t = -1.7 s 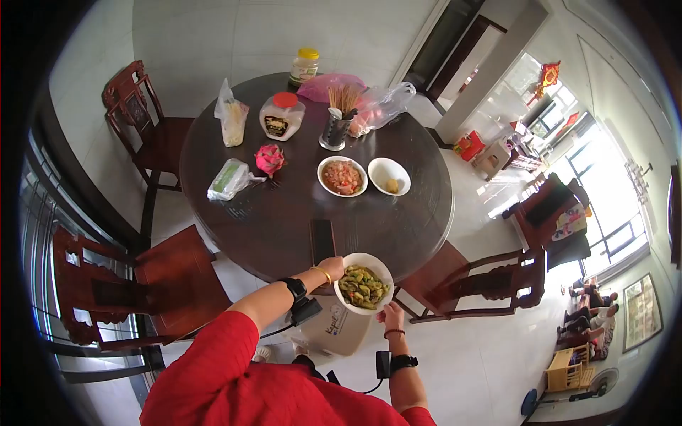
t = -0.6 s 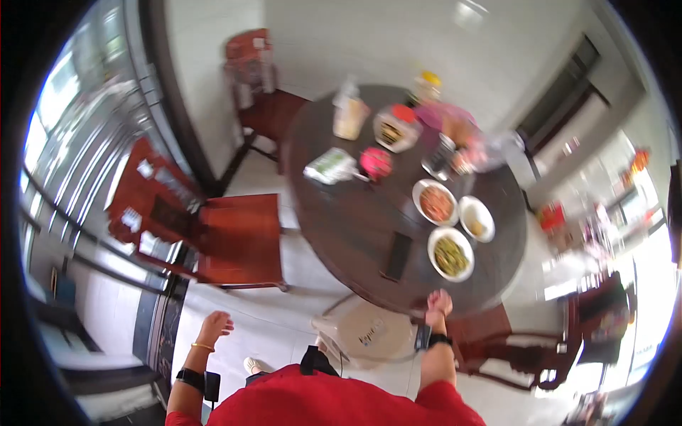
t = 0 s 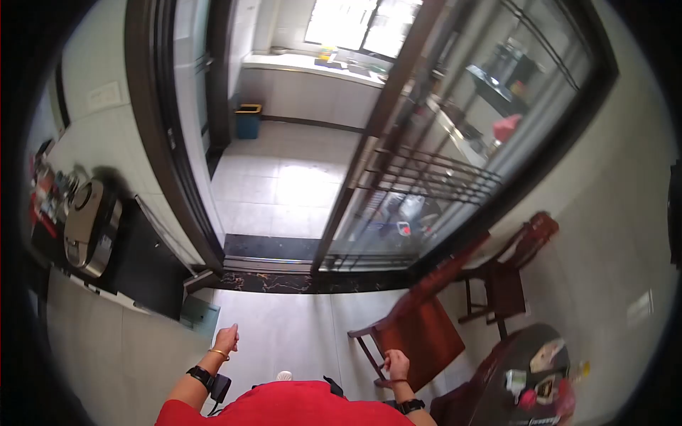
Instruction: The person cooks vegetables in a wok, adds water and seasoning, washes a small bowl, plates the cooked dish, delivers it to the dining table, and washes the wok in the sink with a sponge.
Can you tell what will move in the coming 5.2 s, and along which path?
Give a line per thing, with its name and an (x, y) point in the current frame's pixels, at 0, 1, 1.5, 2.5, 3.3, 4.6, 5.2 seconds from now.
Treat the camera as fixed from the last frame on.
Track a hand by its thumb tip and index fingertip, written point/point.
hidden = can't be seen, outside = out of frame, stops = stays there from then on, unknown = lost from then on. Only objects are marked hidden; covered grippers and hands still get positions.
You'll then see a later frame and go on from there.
metal ladle with wooden handle: hidden hidden hidden (336, 73) (336, 73) (349, 60) (363, 71)
left hand: (236, 325)/(238, 340) (229, 166)/(230, 170) (252, 119)/(254, 121) (280, 79)/(281, 81) (320, 64)/(322, 66) stops
right hand: (390, 352)/(385, 355) (281, 156)/(279, 160) (320, 158)/(320, 161) (342, 83)/(342, 86) (347, 69)/(348, 72) (358, 61)/(357, 63) (370, 76)/(371, 75)

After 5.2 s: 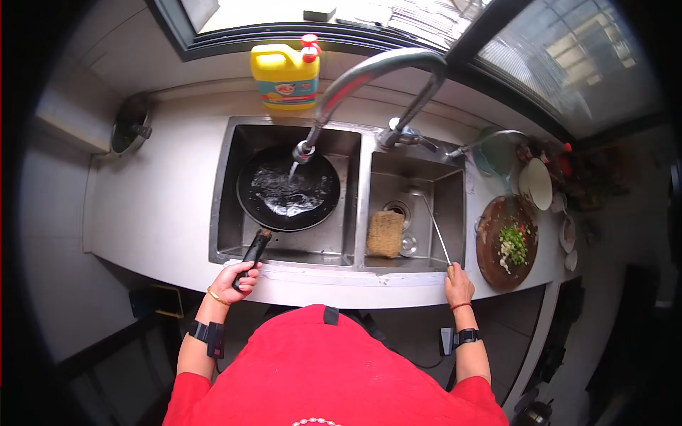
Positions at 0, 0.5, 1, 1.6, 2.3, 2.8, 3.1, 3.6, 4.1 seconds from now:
black wok: (289, 190) (284, 189) (282, 191) (268, 202) (267, 202) (264, 199) (269, 197) stops
metal ladle with wooden handle: (436, 229) (417, 215) stops
tan loofah sponge: (385, 233) (385, 233) (381, 232) (386, 188) (299, 206) (272, 160) (250, 168) (291, 201) (285, 219)
left hand: (250, 262)/(258, 265) (244, 264)/(249, 267) (239, 267)/(244, 268) (226, 278)/(222, 277) (225, 282)/(223, 278) (230, 288)/(229, 280) (231, 286)/(229, 276) stops
right hand: (448, 278)/(454, 265) (423, 156)/(437, 149) (382, 214)/(389, 200) (402, 190)/(398, 180) (297, 215)/(298, 210) (283, 156)/(282, 156) (252, 167)/(254, 161) (289, 210)/(285, 199) (281, 227)/(280, 219)

